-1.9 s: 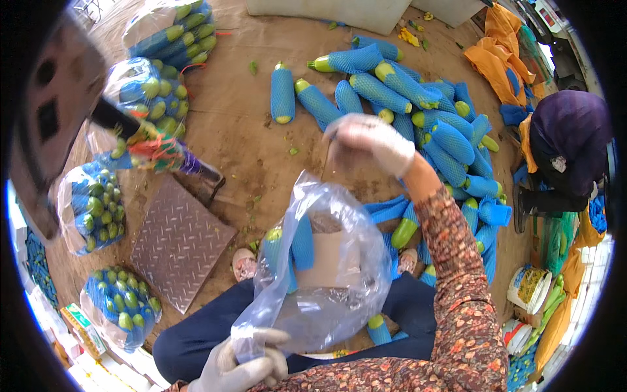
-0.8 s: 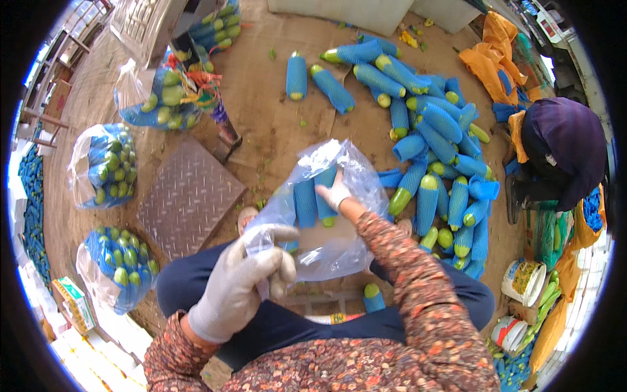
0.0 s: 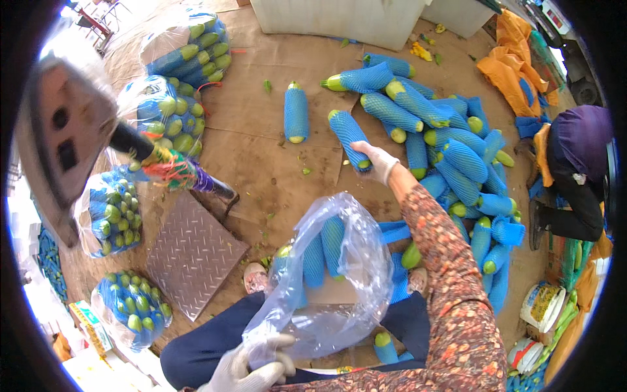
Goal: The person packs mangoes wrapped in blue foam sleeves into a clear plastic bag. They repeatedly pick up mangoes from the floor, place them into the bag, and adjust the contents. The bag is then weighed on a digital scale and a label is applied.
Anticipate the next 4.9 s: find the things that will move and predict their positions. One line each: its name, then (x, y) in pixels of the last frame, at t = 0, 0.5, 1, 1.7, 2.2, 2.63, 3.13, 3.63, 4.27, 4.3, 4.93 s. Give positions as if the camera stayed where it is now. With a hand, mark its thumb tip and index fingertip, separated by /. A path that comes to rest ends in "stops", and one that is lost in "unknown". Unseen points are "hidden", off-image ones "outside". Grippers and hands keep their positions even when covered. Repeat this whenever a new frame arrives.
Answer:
clear plastic bag: (323, 279) (345, 383) (323, 263) (325, 281) (323, 277) (328, 306) (350, 283) (365, 278) (335, 320) (334, 321) (364, 264)
green fruit in blue foam sleeve: (350, 140) (298, 348) (308, 320) (380, 255) (384, 261) (384, 261) (384, 261) (384, 261) (384, 261) (384, 261) hidden
green fruit in blue foam sleeve: (447, 252) (447, 252) (447, 252) (447, 252) (463, 245) (350, 288) (344, 253) stops
green fruit in blue foam sleeve: (465, 160) (465, 160) (465, 160) (465, 160) (465, 160) (465, 160) (465, 160) (474, 141) (354, 254) (348, 259) (357, 239)
left hand: (278, 358)/(280, 332) (314, 351)/(259, 299) (335, 325)/(322, 279) (380, 255)/(375, 247) (236, 324)/(208, 289) (266, 345)/(274, 332) (265, 343)/(274, 328) (293, 340)/(292, 320) (267, 348)/(287, 341) (267, 350)/(287, 344) (294, 351)/(296, 346)
right hand: (353, 143)/(353, 149) (373, 277)/(385, 229) (390, 255)/(390, 240) (417, 265)/(428, 239) (467, 242)/(457, 225) (337, 280)/(343, 266) (371, 237)/(368, 223) (469, 143)/(479, 128) (350, 307)/(337, 254) (346, 311)/(335, 258) (399, 209)/(400, 184)

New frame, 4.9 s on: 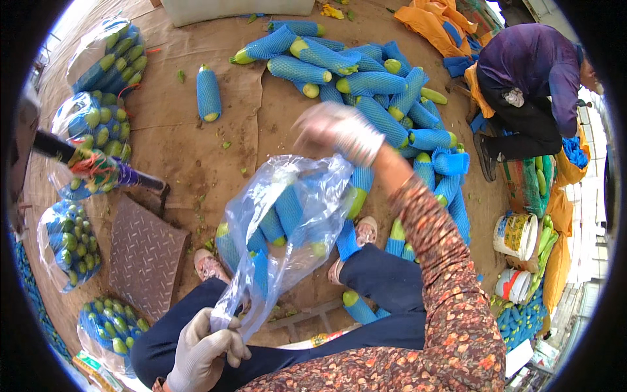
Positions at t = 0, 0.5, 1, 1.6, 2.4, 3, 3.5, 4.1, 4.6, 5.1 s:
clear plastic bag: (286, 227) (283, 235) (255, 288) (275, 251) (272, 282) (260, 294) (268, 290) (280, 285) (291, 262) (275, 285)
green fruit in blue foam sleeve: (380, 120) (376, 110) (281, 256) (274, 267) stops
green fruit half covered by blue foam sleeve: (353, 137) (353, 137) (353, 137) (355, 136) (338, 206) (265, 298) (295, 245) (290, 246) (290, 251) (290, 251)
green fruit in blue foam sleeve: (395, 182) (395, 182) (395, 182) (395, 182) (395, 182) (395, 182) (395, 182) (395, 182) (386, 192) (385, 257)
left hand: (228, 330)/(234, 325) (217, 323)/(233, 316) (210, 338)/(230, 323) (238, 325)/(247, 313) (234, 336)/(249, 314) (206, 320)/(213, 289) (217, 335)/(241, 311) (178, 330)/(213, 308) (205, 333)/(230, 303) (184, 326)/(222, 306)
right hand: (314, 164)/(309, 139) (378, 118)/(360, 112) (282, 280)/(293, 244) (339, 127)/(371, 128) (370, 159)/(308, 174) (270, 309)/(256, 256) (284, 255)/(292, 221) (282, 259)/(303, 233) (374, 197)/(395, 186) (391, 203)/(336, 207)

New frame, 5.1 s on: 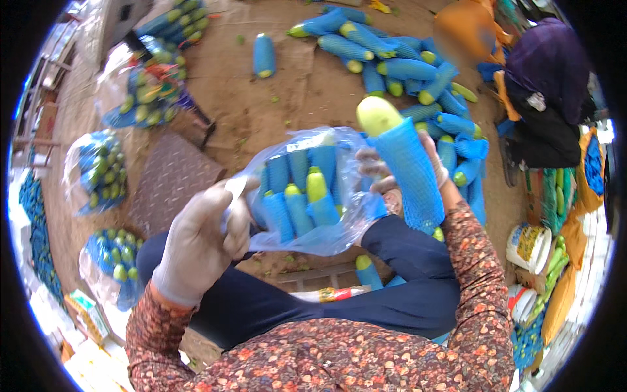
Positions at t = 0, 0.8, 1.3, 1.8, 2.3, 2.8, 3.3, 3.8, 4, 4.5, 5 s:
clear plastic bag: (306, 191) (289, 188) (305, 186) (307, 184) (300, 196) (287, 195) (289, 175) (293, 156) (288, 158) (288, 183) (289, 187)
green fruit in blue foam sleeve: (407, 169) (254, 193) (267, 175) (267, 175) hidden hidden hidden hidden hidden hidden hidden
green fruit half covered by blue foam sleeve: (390, 149) (390, 149) (390, 149) (374, 108) (245, 144) (335, 212) (316, 199) hidden hidden hidden hidden
green fruit in blue foam sleeve: (264, 56) (264, 56) (264, 56) (264, 56) (264, 56) (264, 56) (264, 56) (264, 56) (263, 55) (395, 51) (295, 157)
left hand: (217, 188)/(257, 186) (191, 223)/(231, 200) (228, 208)/(235, 199) (243, 190)/(252, 174) (228, 202)/(240, 173) (190, 193)/(225, 184) (232, 214)/(249, 206) (252, 182)/(268, 191) (245, 182)/(258, 196) (218, 215)/(240, 200) (224, 213)/(245, 203)
right hand: (413, 135)/(368, 144) (246, 203)/(265, 170) (389, 106)/(387, 102) (378, 106)/(365, 113) (260, 201)/(256, 169) (316, 226)/(319, 190) (275, 185)/(289, 162) (263, 74)/(287, 59) (260, 73)/(278, 57) (429, 42)/(371, 43) (281, 157)/(309, 128)

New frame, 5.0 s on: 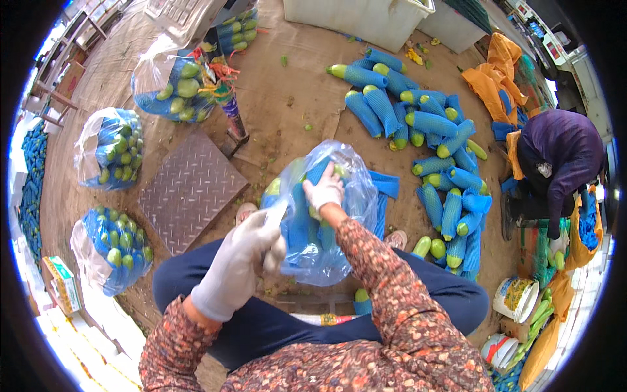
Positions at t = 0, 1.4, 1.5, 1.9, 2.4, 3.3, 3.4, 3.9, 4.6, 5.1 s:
clear plastic bag: (321, 214) (320, 211) (318, 208) (336, 236) (373, 213) (365, 210) (363, 214) (371, 208) (371, 213) (366, 219)
green fruit in blue foam sleeve: (432, 123) (199, 185) (222, 183) (299, 203) (290, 198) (321, 208) hidden hidden hidden hidden
green fruit in blue foam sleeve: (382, 110) (382, 110) (382, 110) (382, 110) (382, 110) (382, 110) (382, 110) (375, 112) (341, 133) (324, 194)
left hand: (274, 225)/(289, 220) (185, 192)/(222, 173) (172, 201)/(229, 180) (292, 259)/(323, 224) (360, 213)/(341, 199) (360, 215)/(346, 196) (351, 210)/(347, 199) (387, 107)/(359, 104) (348, 109)/(348, 126) (349, 194)/(334, 165)
right hand: (306, 184)/(336, 162) (329, 202)/(329, 186) (340, 224)/(354, 209) (400, 205)/(392, 203) (363, 247)/(356, 219) (352, 290)/(346, 265) (360, 291)/(353, 267) (382, 280)/(376, 257) (420, 244)/(407, 229) (400, 260)/(389, 244)

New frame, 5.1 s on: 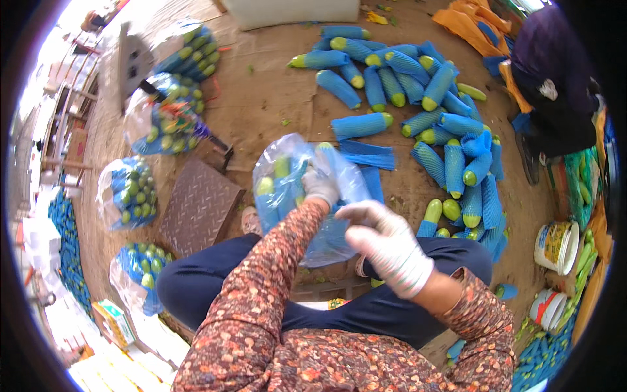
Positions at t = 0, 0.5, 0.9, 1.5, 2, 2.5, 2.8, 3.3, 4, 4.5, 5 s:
clear plastic bag: (309, 199) (346, 169) (350, 169) (326, 197) (329, 181) (323, 181) (304, 208) (307, 199) (287, 179) (283, 223) (292, 186)
green fruit in blue foam sleeve: (312, 181) (334, 176) (331, 178) (338, 183) (338, 183) (338, 183) (338, 183) (338, 183) hidden hidden hidden
green fruit in blue foam sleeve: (361, 125) (361, 125) (361, 125) (361, 125) (361, 125) (361, 125) (361, 125) (361, 125) (364, 92) (291, 213) (290, 225)
left hand: (335, 175)/(313, 152) (347, 171)/(335, 146) (349, 173)/(336, 151) (324, 242)/(309, 239) (374, 189)/(373, 183) (375, 204)/(377, 189) (227, 220)/(224, 205) (226, 236)/(238, 239) (227, 211)/(251, 209) (221, 227)/(245, 214) (227, 250)/(247, 229)
right hand: (352, 235)/(342, 219) (375, 248)/(361, 227) (380, 241)/(368, 219) (406, 189)/(393, 175) (389, 203)/(376, 188) (391, 192)/(382, 174) (400, 187)/(390, 172) (389, 193)/(383, 172) (362, 95)/(365, 91) (284, 235)/(307, 209) (293, 178)/(293, 175)

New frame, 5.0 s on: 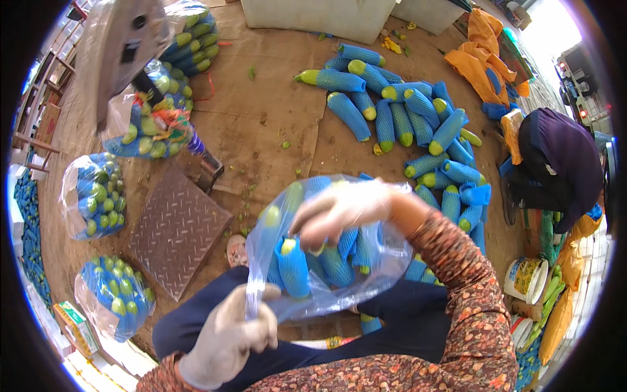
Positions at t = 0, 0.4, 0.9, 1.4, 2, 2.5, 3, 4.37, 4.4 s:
clear plastic bag: (328, 247) (329, 215) (335, 271) (323, 300) (335, 224) (335, 241) (327, 304) (369, 240) (367, 243)
green fruit in blue foam sleeve: (348, 116) (345, 116) (425, 155) (309, 258) (319, 268) stops
green fruit in blue foam sleeve: (384, 125) (384, 125) (384, 125) (384, 125) (384, 125) (403, 150) (363, 248) (374, 258) (374, 258)
green fruit in blue foam sleeve: (447, 131) (447, 131) (447, 131) (447, 131) (447, 131) (447, 131) (447, 131) (464, 125) (472, 124)
left hand: (266, 331)/(276, 295) (303, 323)/(306, 294) (278, 316)/(290, 287) (269, 315)/(285, 293) (300, 327)/(303, 292) (302, 327)/(297, 294) (269, 316)/(287, 293) (307, 287)/(308, 269) (296, 287)/(300, 269)
right hand: (315, 227)/(306, 218) (349, 137)/(365, 120) (481, 167)/(417, 146) (305, 273)/(326, 256) (374, 126)/(391, 126) (410, 144)/(383, 150) (349, 256)/(371, 230) (464, 150)/(458, 139) (470, 156)/(463, 141)

